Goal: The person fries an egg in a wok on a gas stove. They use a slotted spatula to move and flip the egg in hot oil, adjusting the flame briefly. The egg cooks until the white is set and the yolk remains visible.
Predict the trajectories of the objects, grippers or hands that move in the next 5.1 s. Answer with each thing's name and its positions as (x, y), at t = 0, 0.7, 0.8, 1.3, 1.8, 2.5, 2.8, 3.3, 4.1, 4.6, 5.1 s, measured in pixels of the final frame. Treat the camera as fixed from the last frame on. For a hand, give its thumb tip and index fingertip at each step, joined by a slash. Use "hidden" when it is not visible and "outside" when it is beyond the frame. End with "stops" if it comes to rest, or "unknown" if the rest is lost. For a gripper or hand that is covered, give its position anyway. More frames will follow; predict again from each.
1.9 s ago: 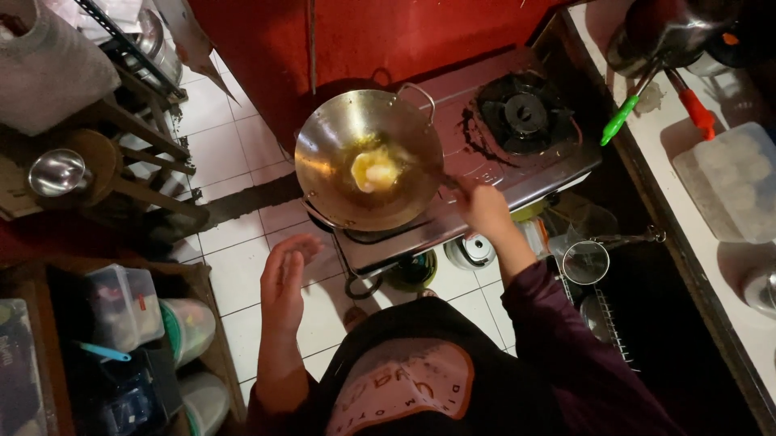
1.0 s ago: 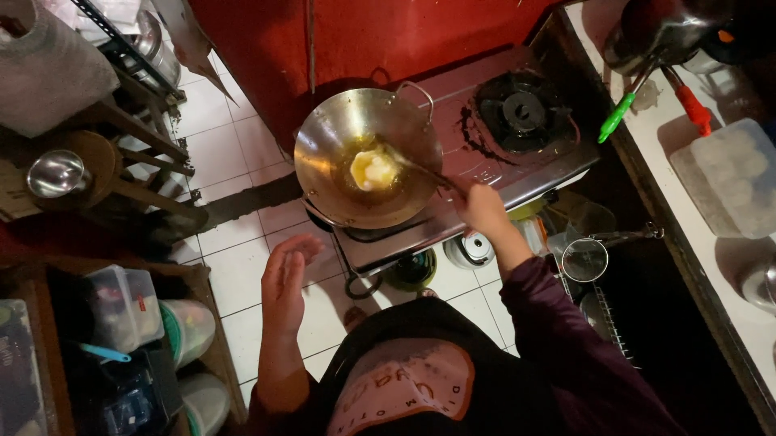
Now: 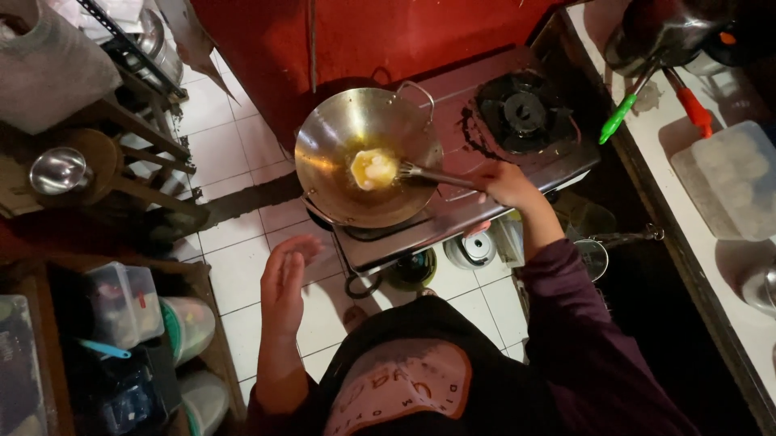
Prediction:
metal slotted spatula: (434, 176) (429, 180) (430, 179) (430, 171) (447, 167) (414, 208) (403, 212) (392, 213) (381, 203) (363, 201) (408, 149)
left hand: (295, 254)/(309, 238) (294, 254)/(307, 238) (293, 256)/(305, 239) (289, 265)/(302, 248) (296, 264)/(307, 248) (295, 259)/(307, 241) (292, 260)/(305, 242) (283, 262)/(296, 245) (259, 261)/(276, 244) (288, 258)/(301, 241) (326, 271)/(332, 250)
right hand: (471, 181)/(469, 187) (467, 186)/(465, 193) (471, 188)/(468, 195) (471, 178)/(468, 184) (486, 185)/(495, 183) (447, 227)/(448, 229) (438, 240)/(424, 224) (425, 245)/(413, 230) (397, 234)/(405, 227) (394, 234)/(399, 226) (439, 161)/(436, 152)

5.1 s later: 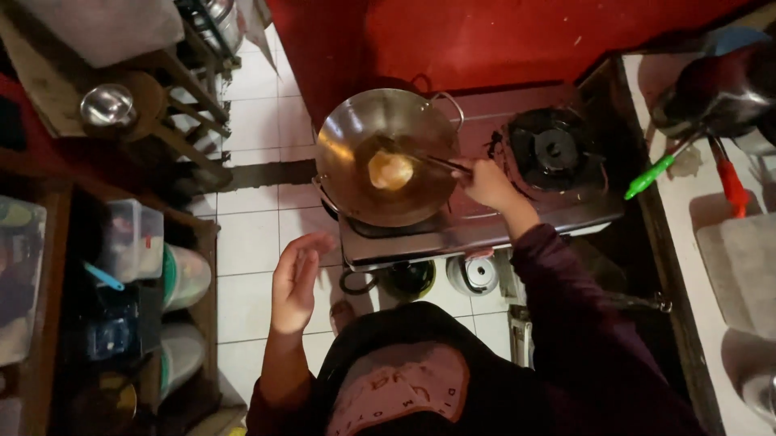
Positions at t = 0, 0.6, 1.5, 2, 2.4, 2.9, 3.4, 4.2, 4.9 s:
metal slotted spatula: (426, 157) (438, 144) (435, 148) (437, 162) (427, 163) (427, 154) (429, 155) (439, 178) (453, 171)
left hand: (311, 251)/(323, 234) (324, 253)/(330, 235) (309, 254)/(319, 237) (293, 252)/(305, 237) (288, 249)/(303, 234) stops
right hand: (453, 176)/(452, 167) (457, 170)/(477, 177) (464, 183)/(480, 192) (454, 199)/(466, 188) (453, 197)/(460, 190) (453, 206)/(462, 195) (440, 187)/(452, 185) (448, 215)/(461, 206) (471, 192)/(482, 202)

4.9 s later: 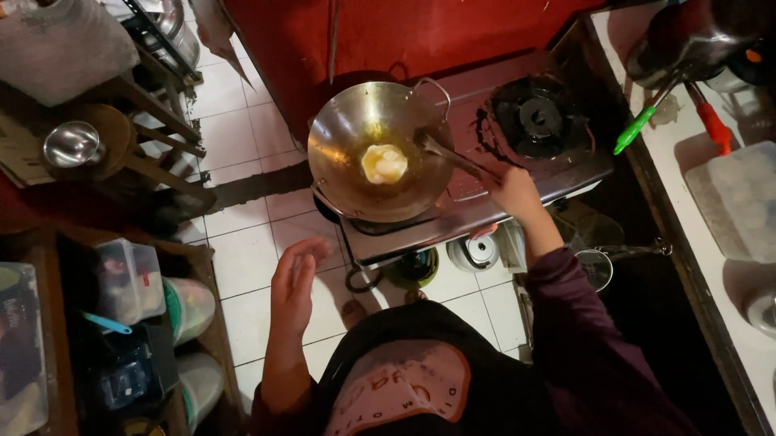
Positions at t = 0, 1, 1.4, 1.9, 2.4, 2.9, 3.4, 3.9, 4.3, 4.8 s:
metal slotted spatula: (453, 156) (438, 177) (433, 185) (433, 195) (464, 170) (443, 157) (442, 153) (447, 169) (441, 176) (439, 172)
right hand: (475, 174)/(486, 182) (472, 187)/(473, 196) (474, 193)/(477, 206) (470, 203)/(473, 215) (493, 186)/(497, 190) (475, 188)/(474, 166) (469, 178)/(469, 163) (483, 177)/(488, 183) (480, 179)/(483, 189) (480, 176)/(482, 188)

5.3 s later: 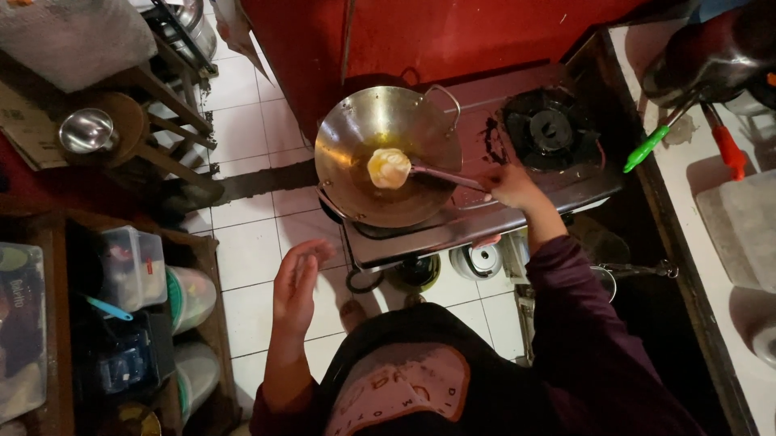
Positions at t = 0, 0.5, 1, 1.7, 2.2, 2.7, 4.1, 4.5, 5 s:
metal slotted spatula: (444, 177) (445, 182) (442, 184) (456, 193) (415, 215) (403, 209) (392, 208) stops
fried egg: (388, 168) (389, 169) (388, 169) (389, 170) (389, 170) (385, 171) (369, 172) stops
left hand: (312, 258)/(323, 242) (313, 258)/(323, 243) (312, 259)/(323, 242) (320, 257)/(332, 241) (322, 257)/(333, 241) (312, 254)/(324, 240) (278, 251)/(296, 237) (275, 250)/(292, 236) (269, 249)/(289, 234)
right hand: (478, 191)/(483, 194) (483, 188)/(488, 199) (482, 190)/(485, 203) (498, 220)/(506, 223) (438, 243)/(436, 239) (421, 241)/(421, 240) (404, 243)/(406, 243) (400, 246)/(400, 244) (398, 248)/(399, 243)

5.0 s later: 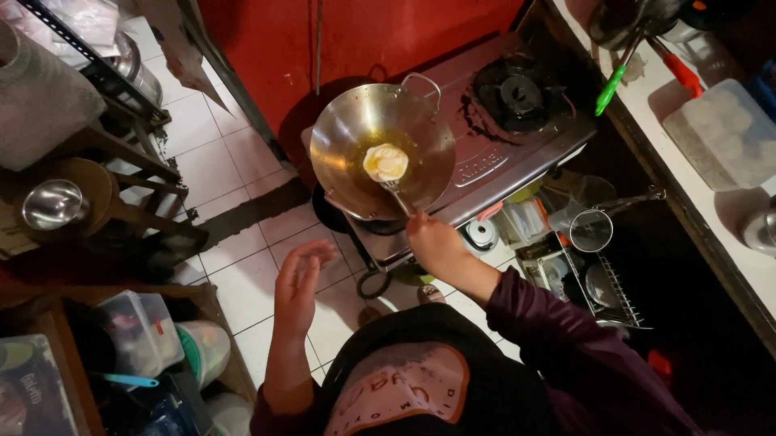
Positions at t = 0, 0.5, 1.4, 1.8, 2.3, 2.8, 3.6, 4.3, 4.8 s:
metal slotted spatula: (400, 199) (403, 197) (420, 188) (426, 176) (431, 171) (432, 166) (420, 183) (401, 199) (387, 200)
left hand: (313, 258)/(326, 240) (314, 258)/(326, 241) (328, 260)/(336, 243) (347, 253)/(353, 237) (366, 247)/(371, 232) (374, 248)/(377, 230) (397, 258)/(396, 239) (339, 250)/(344, 235) (313, 246)/(325, 230)
right hand: (420, 233)/(419, 228) (424, 227)/(424, 227) (456, 216)/(453, 215) (463, 200)/(461, 203) (472, 187)/(462, 183) (478, 168)/(477, 172) (462, 203)/(464, 207) (420, 226)/(426, 231) (408, 237)/(405, 222)

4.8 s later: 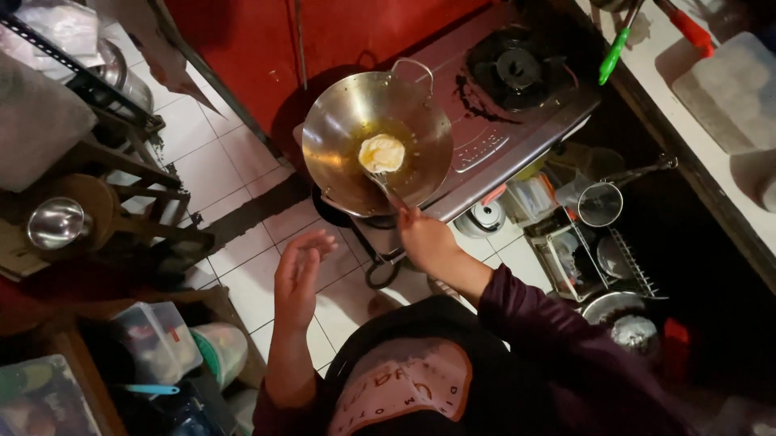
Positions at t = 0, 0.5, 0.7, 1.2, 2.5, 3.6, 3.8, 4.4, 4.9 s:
metal slotted spatula: (387, 193) (384, 191) (383, 192) (382, 191) (417, 147) (378, 82) (376, 85) (388, 75) (426, 102)
left hand: (313, 250)/(324, 232) (307, 250)/(319, 232) (309, 252)/(319, 234) (312, 256)/(322, 237) (311, 256)/(320, 236) (359, 168)/(351, 151) (360, 170)/(351, 149) (366, 187)/(355, 166) (363, 185)/(351, 159)
right hand: (411, 229)/(406, 214) (410, 237)/(402, 214) (409, 236)/(400, 214) (408, 232)/(399, 212) (442, 176)/(457, 160) (396, 45)/(382, 56) (390, 55)/(379, 67) (415, 30)/(415, 30) (464, 80)/(465, 78)

